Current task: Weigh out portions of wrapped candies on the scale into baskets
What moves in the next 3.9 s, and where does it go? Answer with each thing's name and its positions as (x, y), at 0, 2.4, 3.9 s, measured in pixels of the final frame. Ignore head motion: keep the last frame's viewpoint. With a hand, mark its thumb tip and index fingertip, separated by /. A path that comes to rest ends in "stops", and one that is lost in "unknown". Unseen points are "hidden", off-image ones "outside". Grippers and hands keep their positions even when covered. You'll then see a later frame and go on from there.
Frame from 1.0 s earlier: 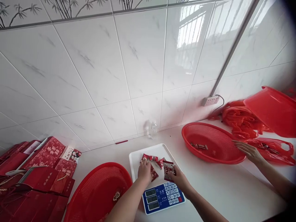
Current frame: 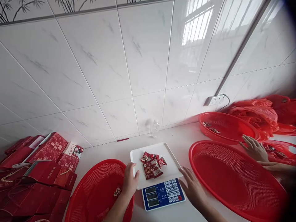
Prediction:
large square red-and-white candy packet: (156, 169) (206, 170) (198, 173)
left hand: (137, 171)/(137, 165) (133, 216)/(131, 198) outside/(131, 199)
right hand: (180, 178)/(178, 169) (213, 173)/(208, 168) (157, 180)/(153, 179)

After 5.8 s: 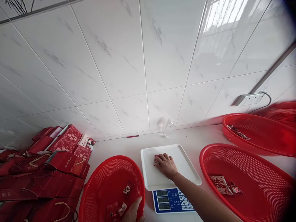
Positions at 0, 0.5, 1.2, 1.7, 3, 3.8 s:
handful of red patterned candies: (157, 160) (157, 165) (165, 165) (229, 175) (248, 193) (250, 196)
left hand: (143, 217)/(141, 197) (143, 219)/(141, 197) outside/(141, 199) outside/(140, 198) outside/(141, 199) (143, 221)/(142, 198)
right hand: (155, 162)/(154, 157) (157, 162)/(157, 162) (164, 157)/(167, 166) (230, 166)/(230, 179) (249, 177)/(250, 183) (212, 174)/(210, 171)

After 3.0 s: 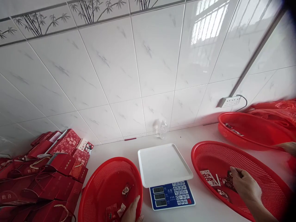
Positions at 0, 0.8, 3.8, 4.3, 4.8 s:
round red plastic basket: (111, 192) (111, 192) (141, 149) (149, 148) (154, 147)
flat red candy packet: (111, 212) (111, 212) (131, 156) (148, 148) (157, 161)
red candy with a white cartoon face: (126, 190) (126, 190) (147, 150) (150, 160) hidden
left hand: (140, 220)/(139, 196) (140, 216)/(139, 196) (132, 172)/(130, 167) (137, 167)/(129, 156) (139, 165)/(126, 154)
right hand: (230, 166)/(232, 172) (200, 166)/(199, 165) unknown

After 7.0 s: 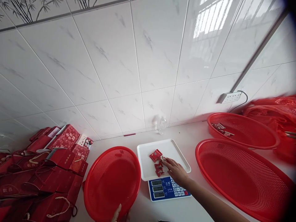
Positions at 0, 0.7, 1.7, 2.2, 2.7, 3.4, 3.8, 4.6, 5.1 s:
red candy with a pale label: hidden (167, 171) (160, 191) (160, 187) (167, 163) (163, 163) (161, 163) stops
small red wrapped candy: (158, 166) (158, 166) (158, 166) (158, 166) (158, 166) (156, 166) (155, 165) (151, 162) (151, 162)
small red wrapped candy: (159, 172) (159, 172) (159, 172) (159, 172) (159, 172) (159, 172) (159, 172) (159, 176) (155, 194)
right hand: (170, 171)/(162, 161) (164, 163)/(160, 164) (160, 195)/(165, 202) (160, 188)/(167, 195) (169, 166)/(168, 166) (156, 166)/(153, 165) (162, 152)/(160, 154) (159, 176)/(155, 174) (153, 190)/(151, 199)

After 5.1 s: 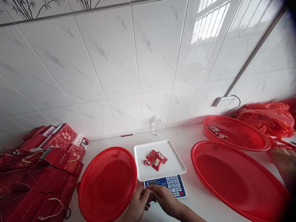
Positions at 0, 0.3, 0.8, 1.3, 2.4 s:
small red wrapped candy: (150, 194) (151, 192) (153, 193) (154, 175) (152, 170)
left hand: (149, 188)/(150, 197) (150, 185)/(150, 195) (149, 187)/(153, 198) (148, 191)/(148, 195) (147, 201)/(146, 202)
right hand: (148, 190)/(146, 199) (152, 188)/(154, 198) (152, 188)/(157, 199) (155, 172)/(157, 182) (163, 162)/(160, 160)

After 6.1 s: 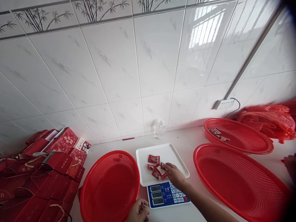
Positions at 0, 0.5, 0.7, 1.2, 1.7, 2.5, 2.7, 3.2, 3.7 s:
red candy with a white cartoon face: (164, 166) (167, 164) (167, 164) (168, 162) (167, 164) stops
red candy with a pale label: (161, 171) (161, 171) (161, 171) (161, 171) (161, 171) (161, 171) (161, 170) (155, 185) (161, 199)
right hand: (165, 170)/(162, 165) (151, 174)/(148, 166) (151, 171)/(148, 164) (169, 167)/(167, 161) (167, 175)/(164, 169) (162, 176)/(159, 172) (163, 175)/(159, 171) (161, 188)/(153, 184) (161, 200)/(163, 205)

